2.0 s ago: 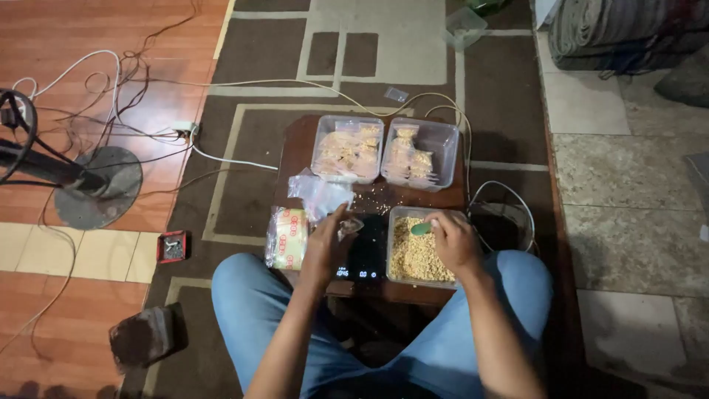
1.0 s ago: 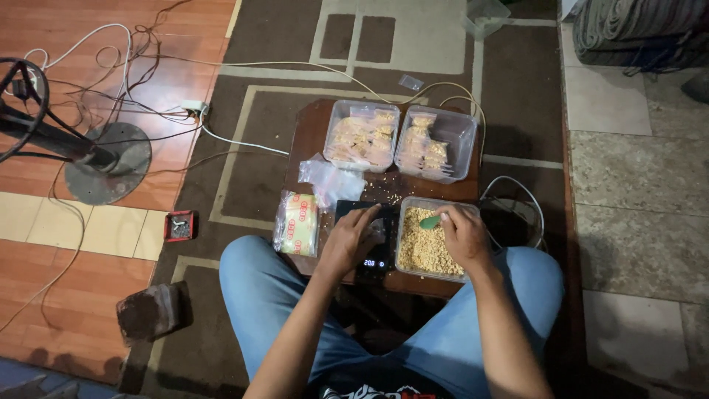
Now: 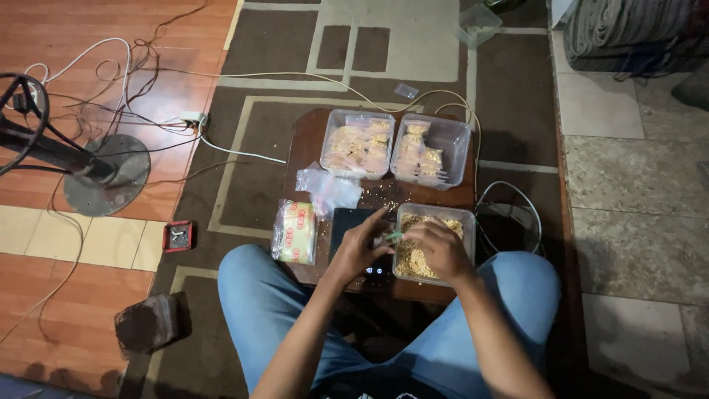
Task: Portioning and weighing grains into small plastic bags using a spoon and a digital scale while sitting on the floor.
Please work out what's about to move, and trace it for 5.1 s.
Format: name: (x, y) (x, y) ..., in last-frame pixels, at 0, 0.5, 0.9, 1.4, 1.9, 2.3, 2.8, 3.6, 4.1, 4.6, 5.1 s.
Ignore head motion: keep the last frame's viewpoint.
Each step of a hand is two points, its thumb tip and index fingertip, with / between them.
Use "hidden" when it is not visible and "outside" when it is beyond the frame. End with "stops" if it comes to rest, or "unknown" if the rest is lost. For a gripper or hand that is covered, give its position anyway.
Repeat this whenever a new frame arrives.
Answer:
green plastic spoon: (395, 235) (402, 238) (405, 236) (410, 231) (423, 224) (421, 223) (421, 224) (420, 226) (412, 222) (408, 228) (405, 234)
small clear bag of grains: (383, 237) (388, 242) (389, 244) (387, 242) (365, 227) (356, 227) (368, 234) (368, 234) (379, 235) (383, 242) (387, 243)
left hand: (394, 255)/(388, 204) (399, 258)/(395, 210) (403, 263)/(398, 213) (402, 259)/(393, 208) (373, 240)/(370, 199) (381, 254)/(384, 215) (382, 257)/(382, 213) (380, 255)/(383, 214) (386, 251)/(386, 207) (397, 256)/(394, 208) (400, 255)/(398, 208)
right hand: (412, 235)/(401, 237) (411, 226)/(402, 231) (419, 222)/(409, 229) (429, 217)/(418, 220) (436, 218)/(429, 215) (436, 216)/(427, 216) (436, 216)/(426, 216) (435, 219)/(427, 219) (438, 216)/(425, 219) (397, 235)/(392, 237) (418, 218)/(409, 227)

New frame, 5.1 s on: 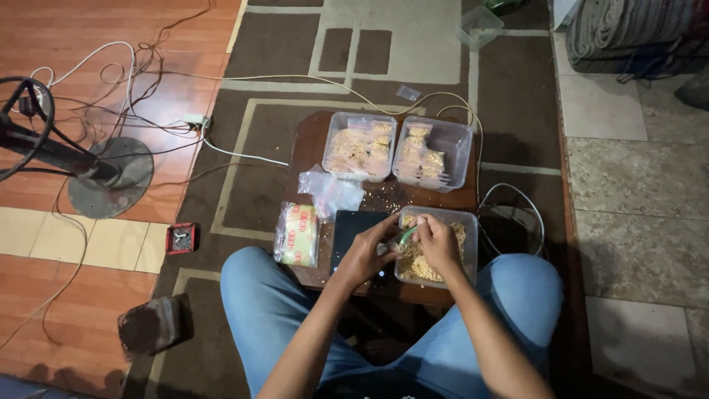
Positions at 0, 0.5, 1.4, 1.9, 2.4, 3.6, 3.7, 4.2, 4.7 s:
green plastic spoon: (407, 236) (412, 229) (420, 227) (419, 227) (420, 227) (431, 229) (436, 225) (457, 217) (457, 217)
small clear bag of grains: (389, 245) (388, 243) (376, 238) (376, 241) (377, 241) (377, 238) (369, 230) (351, 229) (360, 248)
left hand: (401, 258)/(400, 211) (401, 254)/(396, 207) (378, 242)/(389, 219) (383, 264)/(388, 220) (388, 267)/(392, 219) (383, 251)/(385, 236) (379, 242)/(381, 235) (357, 244)/(357, 244) (348, 251)/(348, 243)
right hand: (419, 220)/(410, 229) (432, 217)/(420, 223) (435, 217)/(427, 219) (434, 217)/(426, 218) (433, 219)/(425, 218) (437, 216)/(442, 225) (445, 213)/(446, 211) (467, 207)/(462, 199) (376, 265)/(371, 243)

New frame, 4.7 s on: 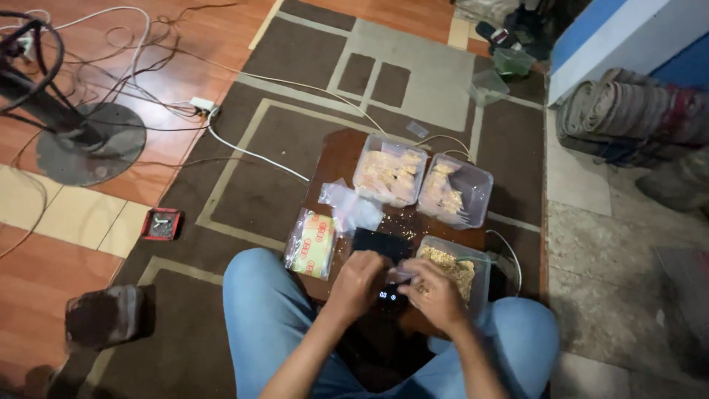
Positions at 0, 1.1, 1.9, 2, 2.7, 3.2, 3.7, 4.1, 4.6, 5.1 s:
small clear bag of grains: (394, 274) (406, 301) (431, 288) (462, 235) (462, 162) stops
small clear zip bag: hidden hidden hidden hidden hidden hidden hidden (361, 193) (401, 209) (425, 253)
left hand: (385, 276)/(389, 267) (403, 309)/(402, 308) (379, 302)/(379, 277) (342, 286)/(341, 277) (328, 279)/(329, 275) (350, 216)/(342, 208) (355, 215)/(353, 218) (357, 201)/(354, 190) (387, 211)/(390, 214) (413, 256)/(413, 250)
right hand: (402, 291)/(401, 268) (412, 303)/(418, 308) (435, 280)/(437, 286) (466, 234)/(463, 225) (546, 251)/(546, 244) (559, 335)/(562, 326) (561, 338)/(559, 326) (576, 356)/(572, 341) (558, 326)/(560, 317) (452, 264)/(448, 250)

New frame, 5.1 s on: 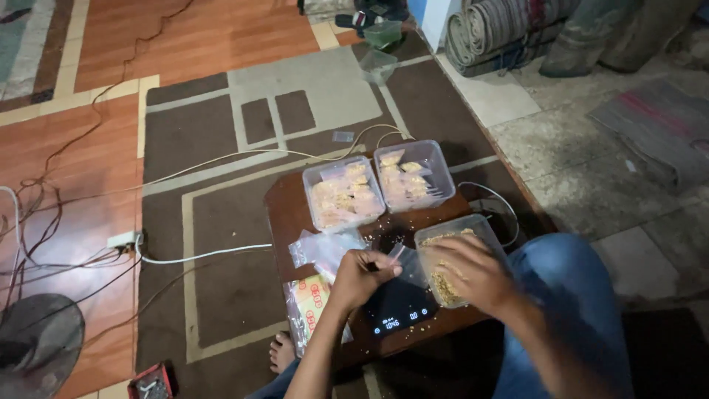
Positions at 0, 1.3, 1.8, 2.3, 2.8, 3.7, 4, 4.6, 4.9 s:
small clear zip bag: (408, 264) (400, 266) (412, 269) (421, 278) (410, 284) (415, 278) (413, 280) (392, 257) (393, 261)
left hand: (398, 274)/(395, 267) (407, 263)/(392, 269) (419, 283)/(400, 279) (414, 278)/(423, 268) (423, 300)/(420, 281) (415, 286)/(411, 249) (422, 299)/(424, 267) (405, 272)/(391, 256) (405, 274)/(390, 259)
right hand: (437, 263)/(427, 251) (411, 260)/(409, 251) (412, 276)/(418, 270) (414, 280)/(417, 278) (410, 313)/(419, 303) (413, 292)/(412, 290) (412, 290)/(411, 285) (474, 229)/(473, 226) (476, 222)/(475, 214)

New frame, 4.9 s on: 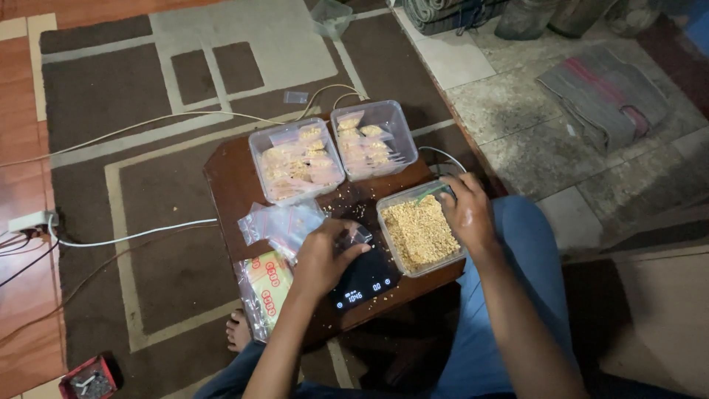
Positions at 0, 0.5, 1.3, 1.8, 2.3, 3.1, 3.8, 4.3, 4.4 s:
green plastic spoon: (421, 197) (416, 203) (417, 208) (404, 218) (407, 206) (415, 214) (407, 206) (411, 215) (412, 215)
right hand: (440, 191)/(440, 183) (411, 205)/(410, 204) (438, 195)/(424, 206) (425, 197)/(412, 205) (430, 199)/(423, 211) (439, 200)/(426, 202) (429, 196)/(418, 195) (434, 206)/(419, 208) (436, 205)/(421, 207)

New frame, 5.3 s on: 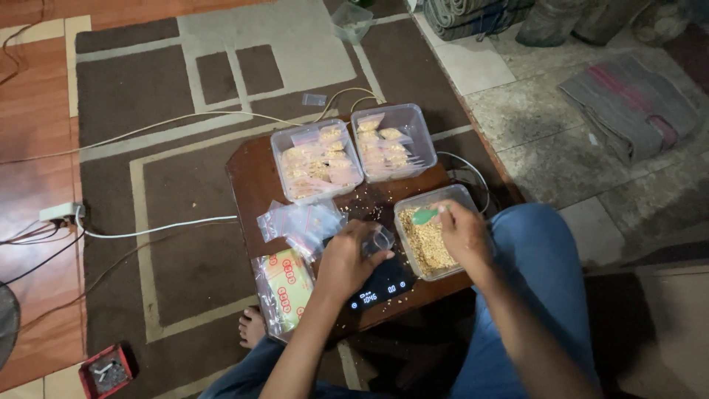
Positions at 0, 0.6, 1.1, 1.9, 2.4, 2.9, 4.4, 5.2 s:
green plastic spoon: (425, 215) (425, 220) (405, 225) (428, 220) (398, 231) (419, 226) (423, 226) (403, 229)
right hand: (444, 211)/(434, 208) (451, 209)/(437, 208) (431, 216)/(417, 216) (455, 211)/(438, 213) (423, 222)/(409, 223) (439, 220)/(426, 222) (445, 218)/(432, 223) (431, 219)/(417, 224)

